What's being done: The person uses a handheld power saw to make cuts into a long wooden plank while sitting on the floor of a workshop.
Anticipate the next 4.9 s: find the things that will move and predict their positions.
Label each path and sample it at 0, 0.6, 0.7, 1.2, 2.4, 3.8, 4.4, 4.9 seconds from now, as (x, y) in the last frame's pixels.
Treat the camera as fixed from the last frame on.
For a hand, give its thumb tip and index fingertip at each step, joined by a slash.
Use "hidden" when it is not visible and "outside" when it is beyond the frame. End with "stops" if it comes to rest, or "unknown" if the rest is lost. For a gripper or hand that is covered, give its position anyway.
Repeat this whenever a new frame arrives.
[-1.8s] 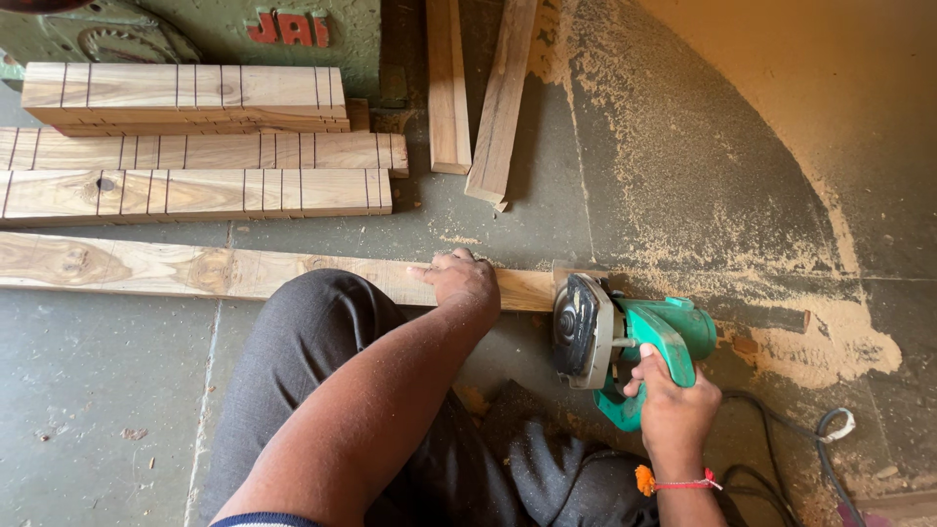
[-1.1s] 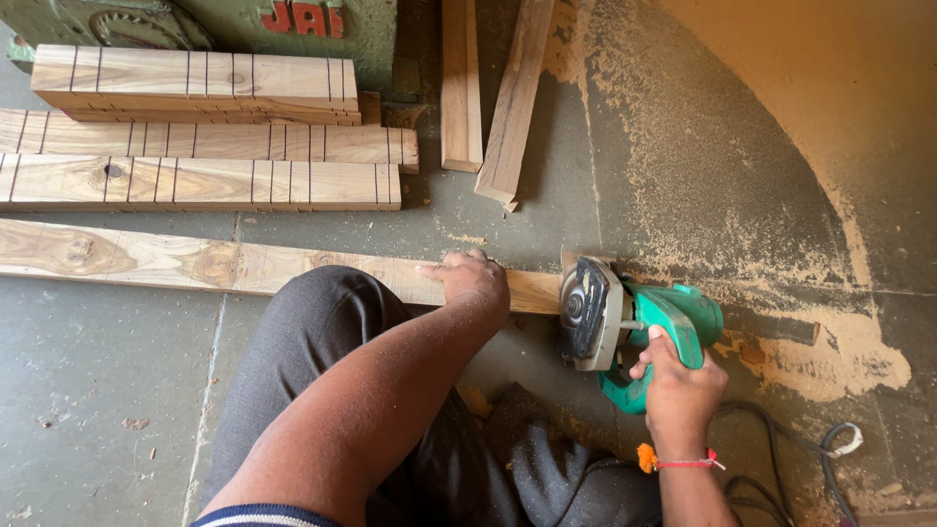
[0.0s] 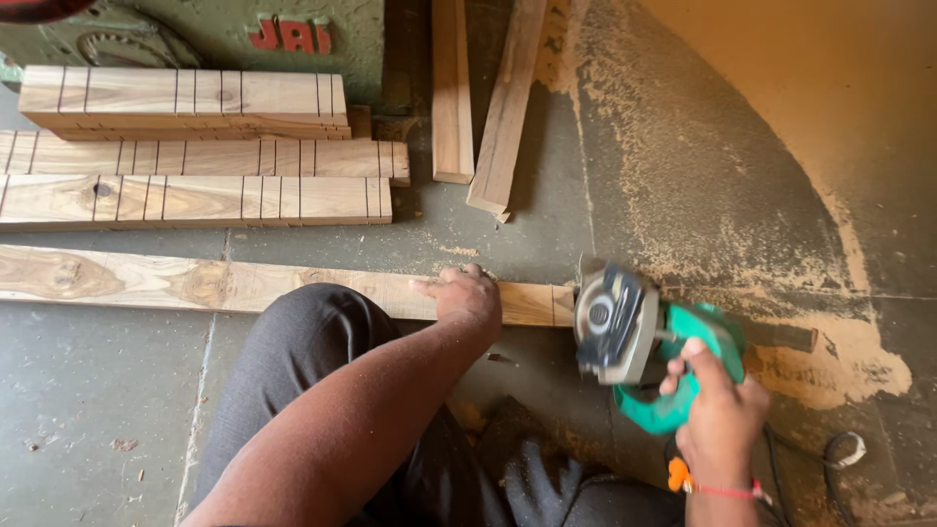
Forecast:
green handheld power saw: (654, 337) (643, 355) (644, 348) (640, 295) (764, 382) (756, 380) (753, 380) (734, 374)
long wooden plank: (272, 288) (267, 290) (267, 290) (270, 292) (340, 292) (340, 283) (346, 285) (333, 276)
left hand: (469, 335)/(471, 287) (470, 330)/(472, 288) (471, 329)/(472, 289) (472, 329)/(472, 289) (433, 322)/(416, 272) (456, 345)/(451, 264) (507, 346)/(530, 258) (456, 326)/(448, 250)
right hand: (690, 345)/(683, 350) (666, 368)/(660, 370) (665, 360)/(659, 361) (660, 294)/(656, 299) (847, 417)/(813, 406) (828, 408)/(805, 413) (817, 404)/(798, 401) (783, 388)/(762, 380)

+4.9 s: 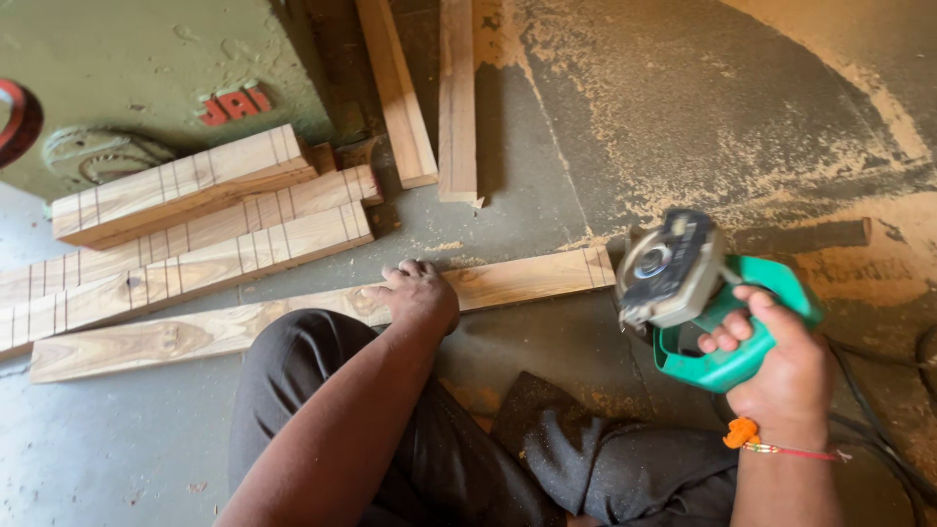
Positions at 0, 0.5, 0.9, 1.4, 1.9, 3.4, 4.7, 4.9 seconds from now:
green handheld power saw: (710, 297) (612, 328) (607, 350) (602, 335) (599, 329) (586, 296) (593, 276) (628, 309)
long wooden plank: (322, 307) (310, 317) (317, 320) (314, 319) (312, 322) (314, 321) (308, 327) (316, 320)
left hand: (446, 322)/(423, 255) (446, 308)/(428, 279) (453, 304)/(433, 281) (461, 315)/(434, 282) (463, 318)/(436, 280) (463, 317)/(441, 283) (452, 304)/(430, 278) (450, 317)/(422, 275)
right hand: (762, 298)/(742, 296) (663, 331)/(632, 330) (641, 361)/(629, 360) (625, 348)/(622, 368) (624, 339)/(622, 345) (607, 301)/(604, 308) (632, 268)/(630, 271) (661, 311)/(656, 310)

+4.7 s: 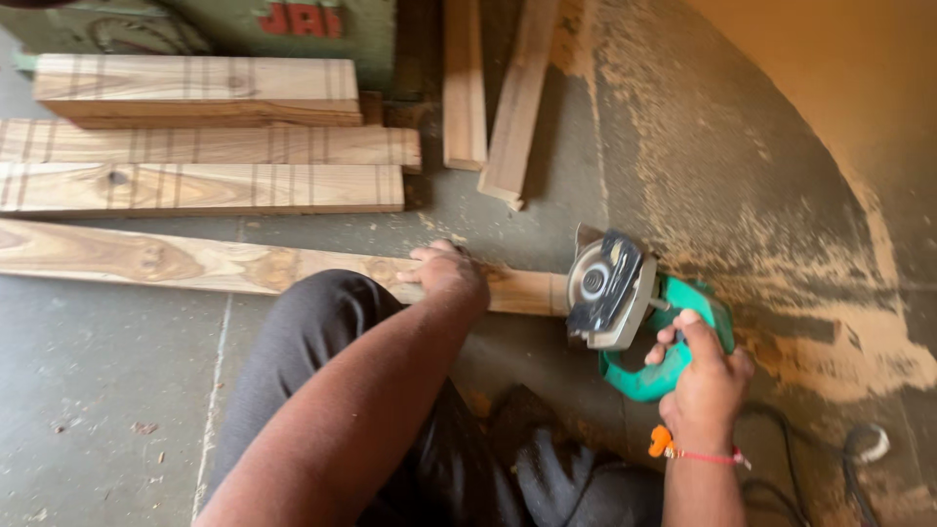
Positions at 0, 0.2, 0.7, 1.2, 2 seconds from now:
green handheld power saw: (644, 310) (666, 350) (631, 361) (619, 338) (608, 308)
left hand: (469, 290)/(451, 258) (462, 303)/(443, 252) stops
right hand: (687, 315)/(681, 317) (701, 362)/(691, 358) (646, 379)/(639, 382) (633, 353)/(628, 357) (632, 317)/(627, 318)

